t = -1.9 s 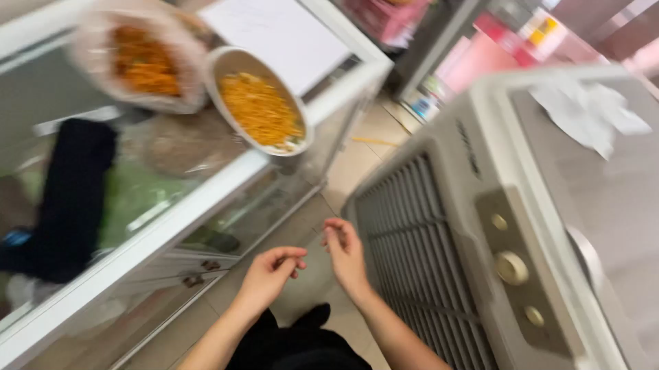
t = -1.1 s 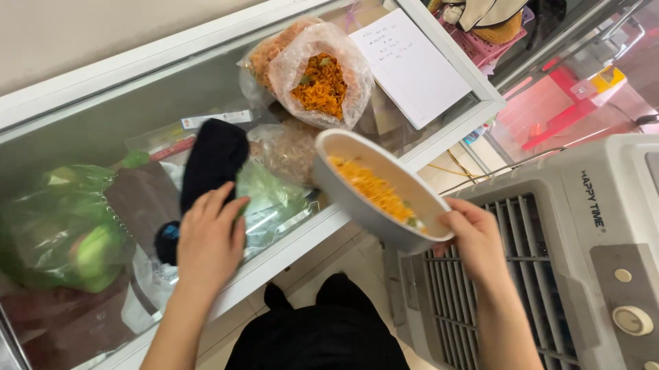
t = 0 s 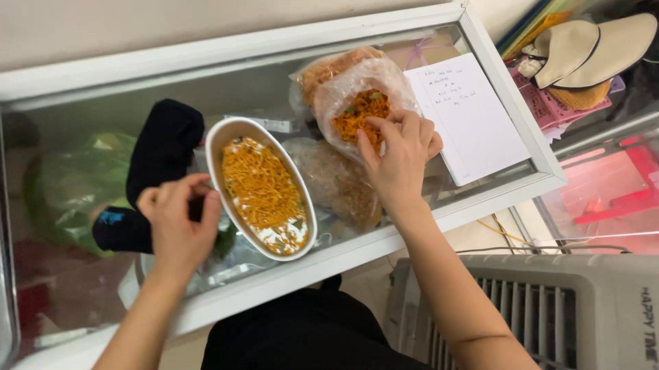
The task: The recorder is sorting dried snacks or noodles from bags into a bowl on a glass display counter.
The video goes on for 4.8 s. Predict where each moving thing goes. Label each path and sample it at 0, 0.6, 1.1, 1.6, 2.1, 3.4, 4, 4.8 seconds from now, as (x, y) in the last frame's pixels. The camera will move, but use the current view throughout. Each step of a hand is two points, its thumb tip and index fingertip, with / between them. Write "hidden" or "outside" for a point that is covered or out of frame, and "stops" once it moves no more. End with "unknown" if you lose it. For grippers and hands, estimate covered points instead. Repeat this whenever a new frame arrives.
white oval bowl of shredded snack: (261, 188) (288, 184) (340, 164) stops
black sock with blue logo: (158, 173) (192, 143) stops
small orange dried snack piece: hidden (367, 121) (357, 158) (344, 171) (348, 172) (349, 176) (350, 170) (356, 168)
left hand: (216, 197)/(206, 180) (261, 175)/(254, 149) (333, 165)/(335, 159) (336, 176)/(335, 172) (342, 179)/(336, 174) (343, 179)/(336, 175) (344, 179)/(344, 169) (336, 169)/(337, 163)
right hand: (362, 133)/(370, 122) (368, 124)/(371, 123) (362, 166)/(356, 164) (347, 180)/(350, 174) (353, 178)/(358, 171) (352, 184)/(357, 180) (350, 177)/(355, 174) (362, 177)/(366, 172)

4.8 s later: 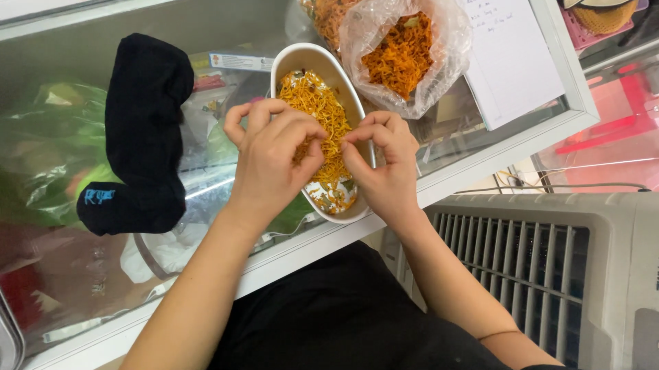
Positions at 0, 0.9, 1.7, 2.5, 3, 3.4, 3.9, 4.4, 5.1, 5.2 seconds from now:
small orange dried snack piece: (339, 139) (353, 134) (334, 146) hidden hidden hidden hidden hidden hidden hidden
small orange dried snack piece: hidden hidden hidden hidden hidden hidden (405, 73) (425, 56) (354, 129) (346, 135)
left hand: (316, 144)/(317, 137) (318, 144)/(317, 137) (330, 152)/(325, 148) (320, 154)/(325, 149) (347, 132)/(350, 123) (388, 80)/(395, 60) (382, 73)/(379, 69) (379, 64)/(375, 65) (346, 149)/(341, 138) (338, 152)/(333, 142)
right hand: (346, 147)/(350, 141) (359, 142)/(361, 136) (338, 154)/(342, 145) (371, 135)/(379, 126) (394, 88)/(400, 75) (394, 90)/(405, 80) (406, 80)/(415, 76) (432, 62)/(427, 57) (367, 131)/(357, 127) (357, 136)/(351, 131)

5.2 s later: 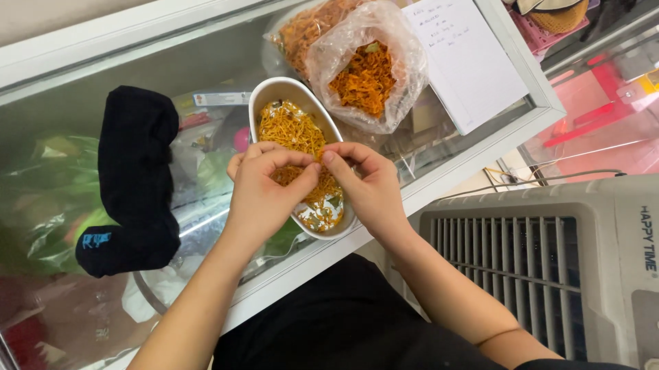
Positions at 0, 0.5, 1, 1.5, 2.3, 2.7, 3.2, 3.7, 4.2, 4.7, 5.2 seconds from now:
small orange dried snack piece: (320, 157) (321, 158) (309, 167) (328, 159) (333, 147) (318, 159) (315, 163) (317, 164) (319, 168) (310, 171) (328, 159)
left hand: (314, 175)/(308, 165) (305, 173)/(299, 167) (310, 175)/(302, 172) (308, 177)/(301, 172) (305, 174)/(301, 166) (308, 172)/(303, 165) (309, 177)/(302, 172) (313, 177)/(304, 170) (314, 177)/(312, 169) (309, 178)/(302, 173) (300, 169)/(291, 165)
right hand: (330, 158)/(324, 153) (326, 163)/(330, 161) (319, 175)/(313, 161) (334, 163)/(339, 155) (336, 156)/(339, 148) (327, 166)/(329, 158) (322, 167)/(326, 158) (325, 167)/(327, 159) (321, 175)/(330, 171) (319, 179)/(326, 174) (333, 168)/(332, 157)

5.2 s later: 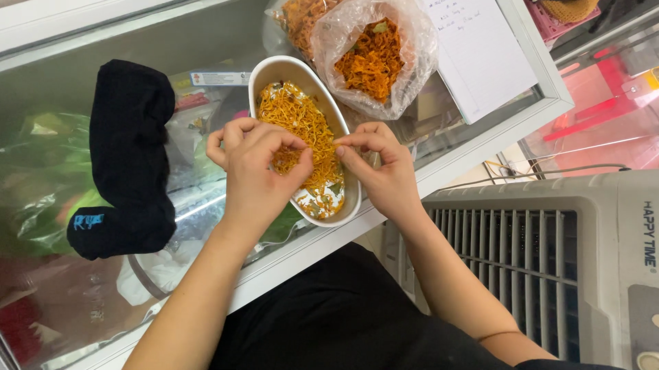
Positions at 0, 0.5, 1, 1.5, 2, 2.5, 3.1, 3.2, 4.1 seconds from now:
small orange dried snack piece: (336, 145) (323, 152) (322, 151) (320, 155) (334, 152) (313, 147) (319, 143) (318, 145) (329, 148)
left hand: (308, 155)/(299, 150) (318, 164)/(311, 159) (311, 162)/(304, 157) (316, 164)/(308, 160) (304, 151)/(299, 148) (309, 151)/(307, 146) (313, 155)/(310, 143) (314, 156)/(310, 146) (306, 157)/(301, 151)
right hand: (341, 155)/(340, 144) (330, 159)/(328, 147) (334, 158)/(331, 143) (325, 160)/(327, 151) (338, 159)/(343, 155) (319, 157)/(322, 149) (325, 150)/(327, 145) (324, 151)/(327, 145) (334, 154)/(338, 148)

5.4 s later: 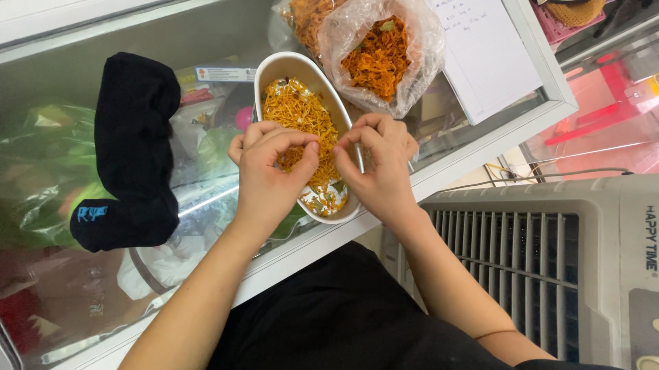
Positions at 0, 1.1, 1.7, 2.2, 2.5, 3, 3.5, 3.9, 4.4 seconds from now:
left hand: (316, 151)/(314, 144) (318, 154)/(315, 147) (320, 165)/(313, 160) (323, 159)/(320, 152) (321, 160)/(315, 154) (321, 167)/(315, 162) (323, 157)/(309, 154) (312, 156)/(312, 148) (313, 154)/(314, 148)
right hand: (340, 152)/(343, 145) (335, 151)/(340, 145) (331, 158)/(335, 152) (332, 155)/(338, 149) (328, 160)/(332, 152) (332, 162)/(339, 157) (345, 153)/(345, 146) (394, 88)/(398, 79) (382, 95)/(396, 77)

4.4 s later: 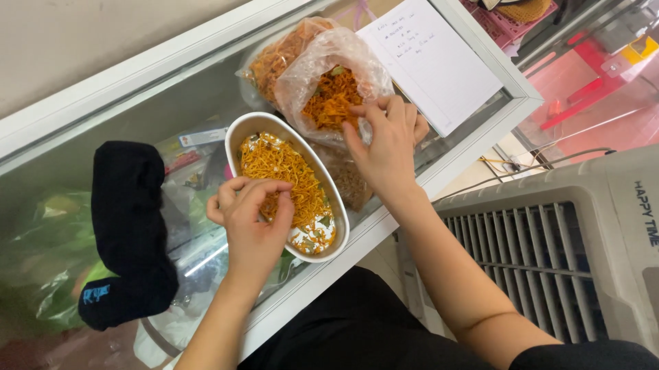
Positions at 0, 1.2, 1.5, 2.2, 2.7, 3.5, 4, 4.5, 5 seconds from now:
small orange dried snack piece: hidden (346, 125) (344, 126) (330, 160) (300, 194) (302, 200) (297, 198) (294, 207) (306, 201)
left hand: (287, 197)/(287, 191) (323, 116)/(320, 117) (320, 114)/(316, 114) (322, 176)/(323, 159) (299, 207)/(293, 189) (286, 206)/(279, 199) (289, 211)/(287, 198) (292, 215)/(287, 211) (284, 213)/(276, 211)
right hand: (343, 129)/(352, 112) (345, 136)/(353, 123) (348, 135)/(353, 125) (340, 162)/(334, 157) (310, 201)/(312, 195) (309, 207)/(314, 199) (306, 205)/(309, 197) (300, 217)/(306, 205) (312, 202)/(319, 199)

